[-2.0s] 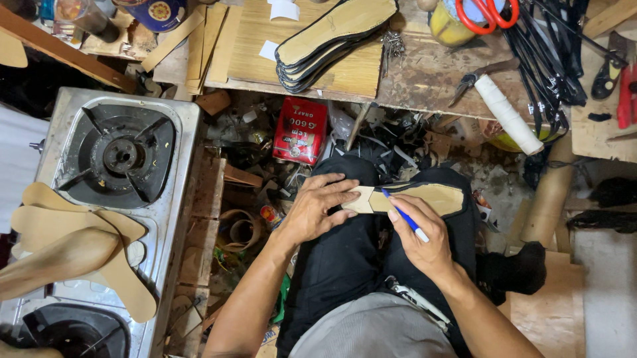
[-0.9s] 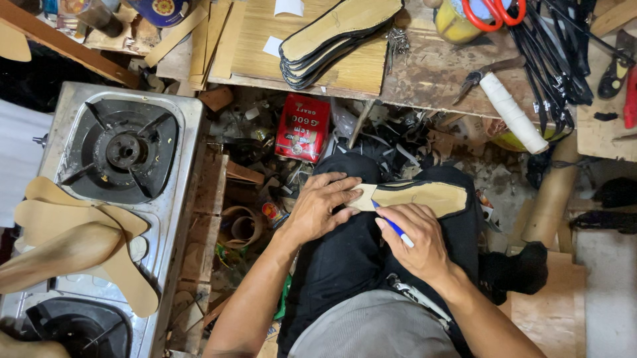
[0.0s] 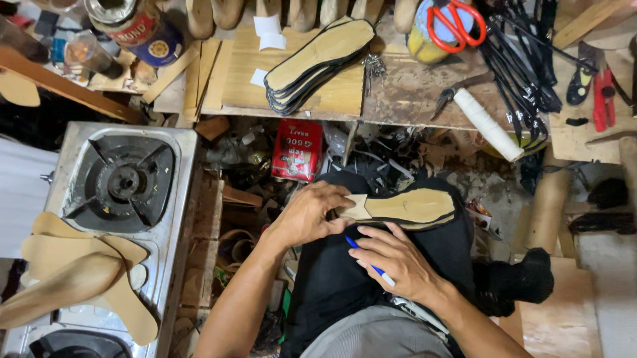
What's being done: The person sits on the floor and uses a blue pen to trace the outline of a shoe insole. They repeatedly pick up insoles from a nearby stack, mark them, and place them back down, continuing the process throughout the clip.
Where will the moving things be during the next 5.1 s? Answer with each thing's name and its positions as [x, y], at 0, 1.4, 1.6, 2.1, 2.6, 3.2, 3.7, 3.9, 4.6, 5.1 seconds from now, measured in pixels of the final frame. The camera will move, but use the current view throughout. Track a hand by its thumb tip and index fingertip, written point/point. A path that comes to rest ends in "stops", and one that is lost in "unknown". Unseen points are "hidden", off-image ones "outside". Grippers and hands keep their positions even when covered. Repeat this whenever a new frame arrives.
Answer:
blue pen: [370, 262] [407, 230] [406, 229] [405, 229] [404, 229] [398, 224] [392, 222] [390, 223] [390, 255] [369, 266]
tan insole with black edge: [398, 207] [315, 52] stops
left hand: [346, 224]/[349, 205] [354, 229]/[353, 187] [352, 229]/[351, 186] [350, 228]/[349, 189] [348, 228]/[349, 192] [347, 230]/[352, 208] [347, 230]/[352, 208] [347, 230]/[352, 209] [346, 227]/[352, 211] [343, 219]/[347, 202]
right hand: [362, 265]/[353, 252] [397, 227]/[393, 216] [396, 227]/[393, 215] [395, 226]/[391, 215] [394, 226]/[390, 213] [385, 221]/[385, 212] [379, 217]/[378, 208] [378, 219]/[376, 208] [378, 255]/[373, 241] [362, 272]/[351, 256]

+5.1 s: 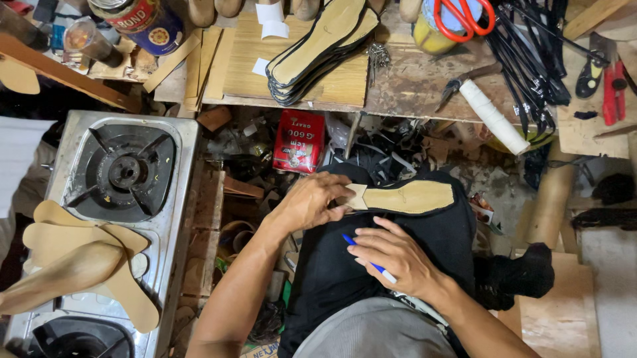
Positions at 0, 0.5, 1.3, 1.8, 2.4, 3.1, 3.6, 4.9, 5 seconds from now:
blue pen: [369, 259] [364, 250] [402, 215] [398, 216] [398, 216] [398, 215] [391, 210] [367, 244] [366, 243]
notched cardboard template: [353, 196] [343, 155] [354, 196] [354, 199] [352, 200] [354, 199] [354, 200] [356, 183] [345, 162]
tan insole with black edge: [397, 197] [391, 150] [318, 40] stops
tan insole with black edge: hidden [396, 195] [396, 195] [396, 195] [396, 195] [396, 195] [397, 194] [397, 179] [393, 148]
left hand: [344, 211]/[348, 195] [334, 175]/[336, 152] [348, 214]/[348, 170] [351, 218]/[346, 172] [349, 218]/[346, 177] [348, 217]/[349, 196] [348, 217]/[349, 197] [349, 200]/[349, 179] [340, 182]/[337, 160]
right hand: [363, 264]/[352, 248] [357, 254]/[347, 240] [392, 216]/[388, 202] [390, 216]/[387, 203] [388, 215]/[386, 201] [388, 214]/[386, 200] [380, 206]/[380, 196] [358, 249]/[348, 234] [359, 249]/[349, 233]

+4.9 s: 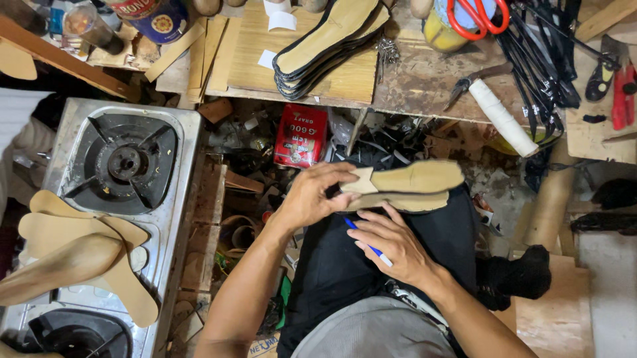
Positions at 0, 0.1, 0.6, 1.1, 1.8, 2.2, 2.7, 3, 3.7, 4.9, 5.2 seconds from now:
blue pen: [369, 243] [368, 241] [374, 238] [410, 218] [406, 217] [405, 220] [388, 209] [383, 208] [381, 248] [401, 251] [391, 245]
notched cardboard template: [360, 181] [351, 159] [315, 68] [353, 199] [349, 200] [349, 200] [353, 200] [353, 199] [357, 182] [393, 93] [393, 93]
tan insole with black edge: [403, 178] [401, 146] [334, 33] [334, 33] [334, 33] [334, 33] [334, 33] [334, 33] [334, 33] hidden hidden
tan insole with black edge: [400, 202] [400, 202] [400, 202] [395, 194] [393, 195] [394, 194] [396, 194] [396, 193] [394, 176] [359, 23] hidden
stack of tan insoles: [328, 48] [328, 48] [328, 48] [328, 48] [328, 48] [328, 48] [328, 48] [328, 48] [328, 48] [362, 20] [343, 33]
left hand: [353, 198]/[353, 176] [345, 180]/[343, 158] [311, 90]/[298, 59] [350, 217]/[345, 180] [346, 217]/[340, 183] [345, 218]/[341, 185] [346, 219]/[347, 198] [346, 219]/[348, 197] [350, 203]/[348, 187] [352, 28]/[332, 4] [328, 57]/[302, 40]
right hand: [360, 248]/[351, 232] [361, 247]/[352, 231] [366, 241]/[358, 226] [400, 217]/[398, 201] [397, 216]/[395, 202] [393, 217]/[393, 203] [377, 206]/[376, 195] [371, 205]/[370, 196] [369, 249]/[366, 236] [390, 250]/[388, 236] [382, 246]/[382, 233]

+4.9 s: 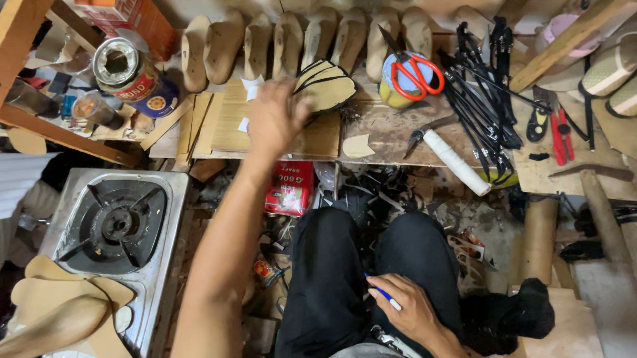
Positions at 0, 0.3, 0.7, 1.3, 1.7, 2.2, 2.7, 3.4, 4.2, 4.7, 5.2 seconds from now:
blue pen: [384, 293] [375, 288] [374, 287] [377, 286] [410, 277] [435, 244] [471, 253] outside outside hidden hidden
stack of tan insoles: [317, 93] [305, 103] [310, 105] [308, 82] [330, 107] [374, 245] [393, 231] outside outside stops
left hand: [315, 97]/[296, 79] [298, 120]/[277, 107] [308, 134]/[277, 110] [302, 115]/[273, 94] [308, 164]/[282, 120] [342, 270]/[336, 213] [369, 266]/[351, 222] [506, 285]/[507, 268] [473, 280]/[474, 266] [483, 283]/[480, 269] [492, 285]/[488, 270]
right hand: [373, 293]/[371, 279] [366, 290]/[365, 276] [365, 288]/[364, 275] [368, 286]/[366, 272] [398, 273]/[394, 260] [401, 260]/[424, 221] [450, 257]/[478, 232] outside outside outside outside

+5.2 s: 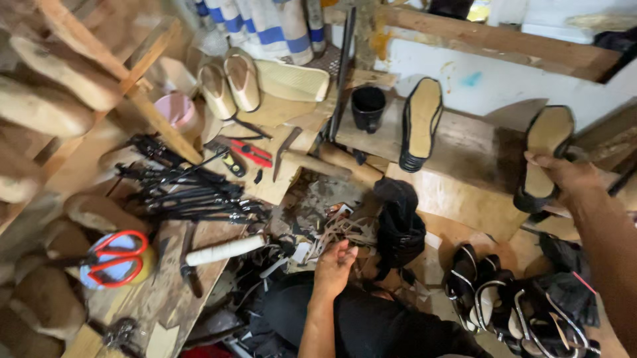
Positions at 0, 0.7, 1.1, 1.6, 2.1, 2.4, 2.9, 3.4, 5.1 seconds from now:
blue pen: hidden [339, 273] [334, 290] [291, 329] [275, 350] [280, 341] [281, 336] [282, 347] [281, 355]
stack of tan insoles: [544, 156] [296, 313] outside outside outside outside outside outside outside
left hand: [359, 244]/[349, 235] [311, 321]/[274, 308] outside/[274, 340] outside outside outside outside outside unknown
right hand: [523, 149]/[543, 144] [342, 322]/[327, 252] [329, 315]/[312, 290] [311, 356]/[272, 334] outside outside/[264, 353] outside/[264, 345] outside/[264, 356] outside

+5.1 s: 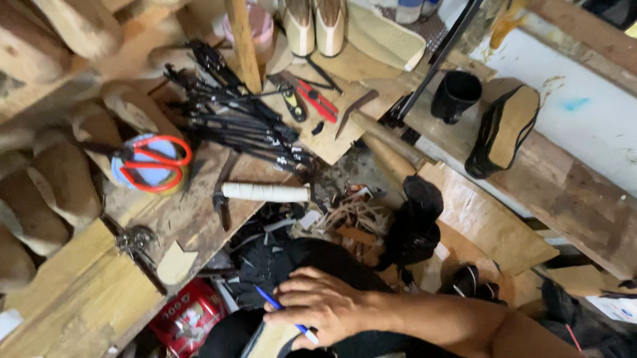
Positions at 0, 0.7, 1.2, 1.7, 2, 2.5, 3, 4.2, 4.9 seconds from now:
blue pen: [286, 313] [286, 312] [287, 319] [358, 349] [357, 318] [352, 320] [348, 325] [344, 332] [346, 330]
stack of tan insoles: [274, 336] [271, 341] [266, 346] [289, 325] [280, 335] stops
right hand: [297, 347]/[267, 319] [297, 346]/[266, 315] [296, 349]/[269, 320] outside/[333, 349] [347, 332]/[338, 325] [341, 330]/[333, 322] [336, 335]/[329, 325] [332, 340]/[326, 329] [332, 340]/[327, 328]

